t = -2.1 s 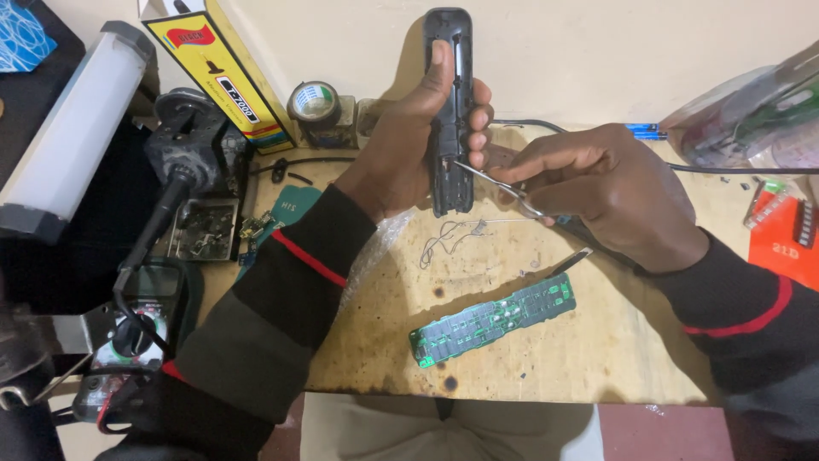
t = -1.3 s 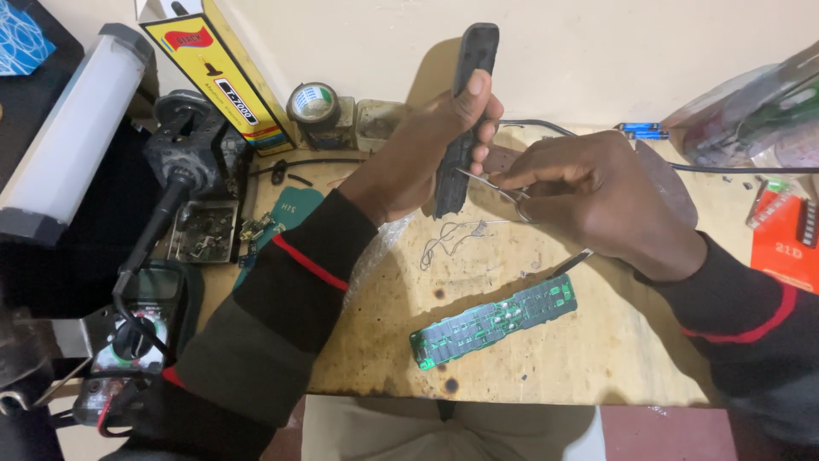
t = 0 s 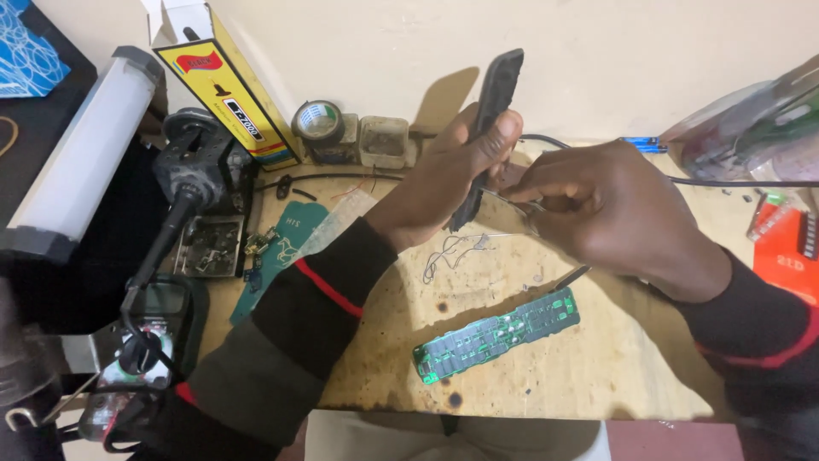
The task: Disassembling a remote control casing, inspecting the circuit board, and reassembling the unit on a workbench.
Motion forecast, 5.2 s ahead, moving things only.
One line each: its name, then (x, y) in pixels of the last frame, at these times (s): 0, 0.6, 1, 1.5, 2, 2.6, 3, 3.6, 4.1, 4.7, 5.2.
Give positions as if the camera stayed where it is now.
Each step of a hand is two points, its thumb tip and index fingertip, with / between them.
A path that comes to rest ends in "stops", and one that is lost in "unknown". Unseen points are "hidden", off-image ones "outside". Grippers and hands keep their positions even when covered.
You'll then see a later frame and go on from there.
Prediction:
black remote back casing: (486, 138) (480, 141) (481, 136) (446, 114) (459, 136) (467, 138) (466, 138) (470, 145) stops
left hand: (517, 122)/(509, 153) (507, 116)/(510, 157) (514, 114)/(501, 143) (467, 88)/(483, 116) (471, 98)/(500, 125) (493, 104)/(502, 140) (495, 108)/(502, 138) (499, 113)/(504, 149) (490, 113)/(504, 149) (489, 108)/(503, 141) (497, 119)/(503, 156)
right hand: (531, 212)/(500, 195) (533, 215)/(499, 200) (543, 205)/(500, 193) (544, 202)/(505, 195) (539, 217)/(508, 199) (539, 217)/(507, 202) (547, 213)/(508, 199) (541, 216)/(505, 207) (539, 209)/(505, 198) (544, 213)/(510, 211) (528, 211)/(496, 206)

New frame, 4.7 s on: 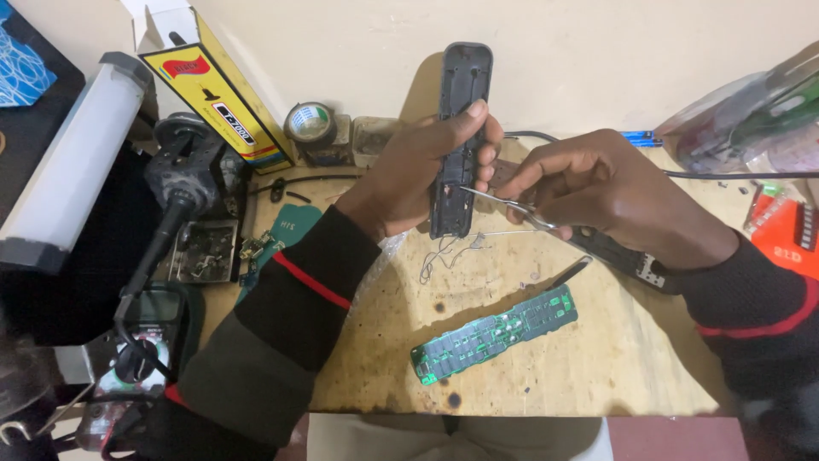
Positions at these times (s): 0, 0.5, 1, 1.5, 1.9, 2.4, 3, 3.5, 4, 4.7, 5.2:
black remote back casing: (459, 141) (463, 145) (454, 141) (456, 139) (464, 148) (469, 151) (465, 153) (468, 156) (471, 142) (457, 135) (452, 132)
left hand: (481, 108)/(496, 141) (489, 119)/(497, 156) (474, 106)/(490, 141) (482, 113)/(489, 137) (497, 127)/(495, 155) (504, 127)/(484, 164) (490, 121)/(505, 156) (492, 121)/(505, 163) (510, 122)/(502, 126) (476, 108)/(504, 133) (472, 100)/(494, 125)
right hand: (540, 212)/(505, 211) (523, 211)/(491, 206) (528, 212)/(503, 211) (539, 210)/(504, 203) (538, 213)/(504, 208) (543, 210)/(495, 204) (526, 212)/(492, 209) (521, 218)/(477, 198) (521, 218)/(483, 195) (538, 209)/(494, 212) (526, 207)/(492, 194)

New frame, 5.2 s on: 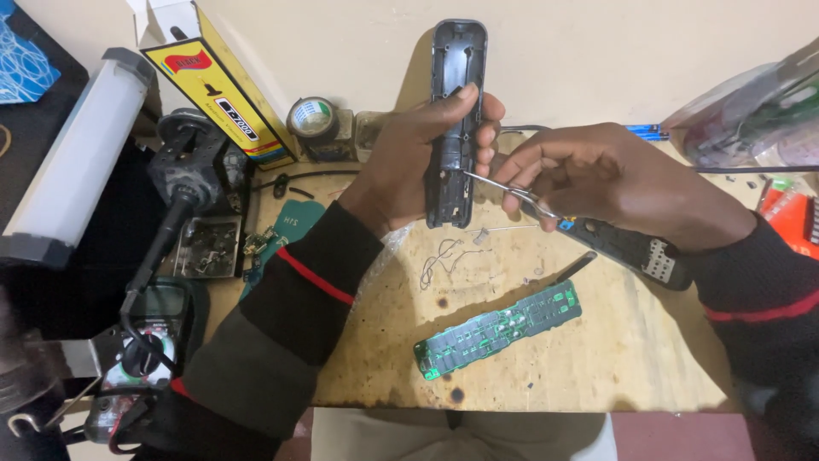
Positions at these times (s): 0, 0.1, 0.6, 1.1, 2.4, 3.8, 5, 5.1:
black remote back casing: (454, 124) (453, 121) (436, 106) (420, 107) (469, 147) (479, 152) (491, 151) (496, 145)
small metal scissors: (514, 192) (517, 189) (528, 144) (505, 139) hidden hidden hidden hidden
left hand: (474, 91)/(497, 116) (470, 89)/(497, 115) (458, 82)/(481, 105) (440, 77)/(465, 93) (478, 105)/(503, 121) (492, 112)/(510, 125) (514, 121)/(505, 157) (516, 119)/(515, 145)
right hand: (529, 199)/(495, 186) (536, 202)/(503, 188) (558, 148)/(541, 140) (522, 147)/(541, 170) (501, 176)/(492, 176) (486, 185)/(501, 182) (484, 189)/(511, 171) (488, 188)/(514, 170)

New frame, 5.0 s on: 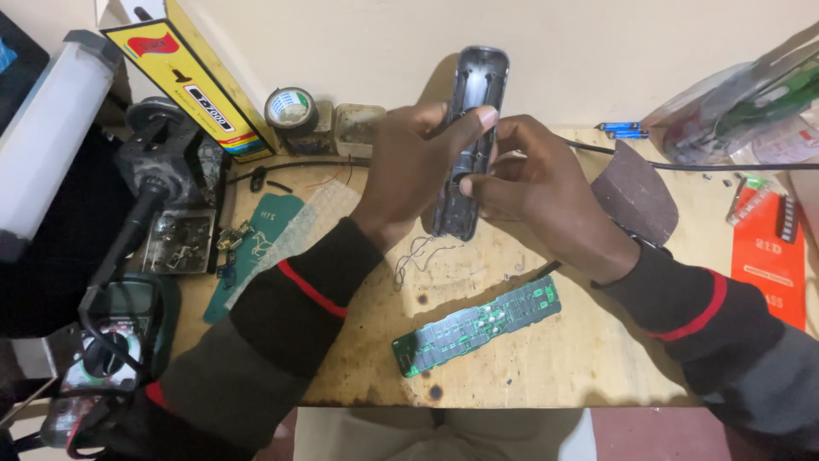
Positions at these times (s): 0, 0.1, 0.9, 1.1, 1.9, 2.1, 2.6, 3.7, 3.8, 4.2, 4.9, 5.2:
black remote back casing: (468, 143) (472, 137) (507, 99) (504, 99) (510, 101) (514, 99) (505, 101) (504, 108) (504, 106) (501, 108) (495, 107) (494, 113)
left hand: (490, 113)/(482, 150) (492, 111)/(491, 137) (489, 139)/(503, 128) (484, 136)/(498, 131) (491, 143)/(504, 127) (493, 144)/(507, 138) (483, 138)/(498, 138) (485, 151)/(484, 165) (485, 151)/(479, 167) (478, 151)/(492, 135) (470, 156)/(480, 146) (470, 156)/(458, 168)
right hand: (462, 183)/(488, 165) (465, 181)/(491, 163) (495, 144)/(506, 120) (495, 147)/(491, 122) (500, 148)/(502, 119) (499, 148)/(508, 121) (497, 157)/(480, 116) (492, 153)/(490, 126) (492, 153)/(494, 125) (492, 154)/(483, 122) (493, 161)/(469, 118) (492, 159)/(468, 124)

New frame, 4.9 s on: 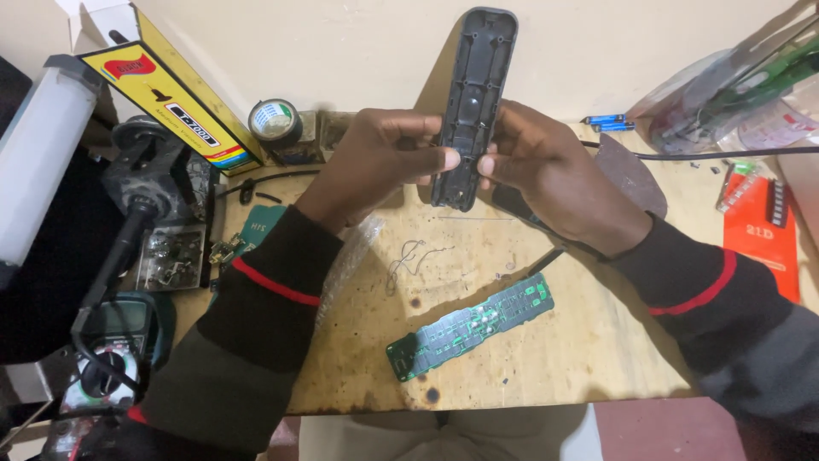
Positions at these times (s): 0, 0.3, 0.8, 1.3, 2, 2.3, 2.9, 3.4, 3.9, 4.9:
black remote back casing: (472, 109) (471, 115) (469, 125) (466, 123) (466, 120) (465, 119) (463, 119) (408, 76) (440, 96) (464, 112)
left hand: (451, 158)/(462, 147) (451, 158)/(440, 171) (455, 147)/(469, 145) (456, 156)/(483, 140) (457, 167)/(465, 151) (456, 165)/(466, 154) (460, 157)/(465, 151) (416, 104)/(415, 89) (447, 120)/(447, 106) (473, 123)/(477, 86)
right hand: (473, 163)/(446, 122) (472, 160)/(445, 128) (492, 166)/(449, 115) (479, 162)/(448, 125) (472, 157)/(446, 127) (471, 162)/(453, 126) (467, 164)/(455, 126) (506, 124)/(505, 121) (503, 207)/(494, 214) (484, 158)/(458, 153)

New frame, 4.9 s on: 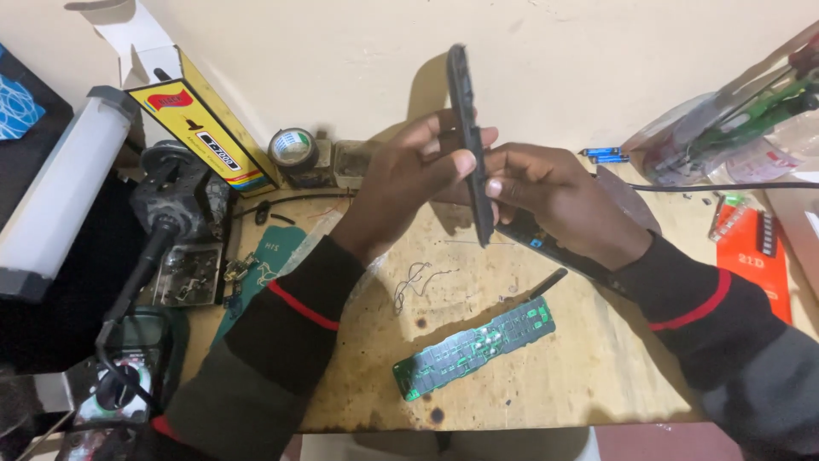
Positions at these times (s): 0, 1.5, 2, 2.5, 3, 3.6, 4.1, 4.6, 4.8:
black remote back casing: (471, 145) (457, 200) (462, 198) (452, 175) (429, 158) (399, 145) (390, 138) (398, 151) (402, 154)
green remote circuit board: (473, 347) (473, 347) (473, 347) (473, 347) (473, 347) (478, 363) (480, 312) (479, 163) (481, 168)
left hand: (481, 157)/(483, 122) (470, 150)/(469, 168) (472, 150)/(475, 172) (464, 144)/(458, 150) (441, 144)/(432, 114) (407, 144)/(424, 105) (398, 139)/(416, 102) (406, 126)/(435, 103) (427, 128)/(441, 103)
right hand: (489, 186)/(464, 181) (488, 192)/(479, 212) (496, 191)/(489, 209) (487, 197)/(485, 209) (469, 202)/(480, 200) (486, 350)/(487, 343) (494, 277)/(488, 292) (500, 174)/(500, 170) (496, 178)/(491, 164)

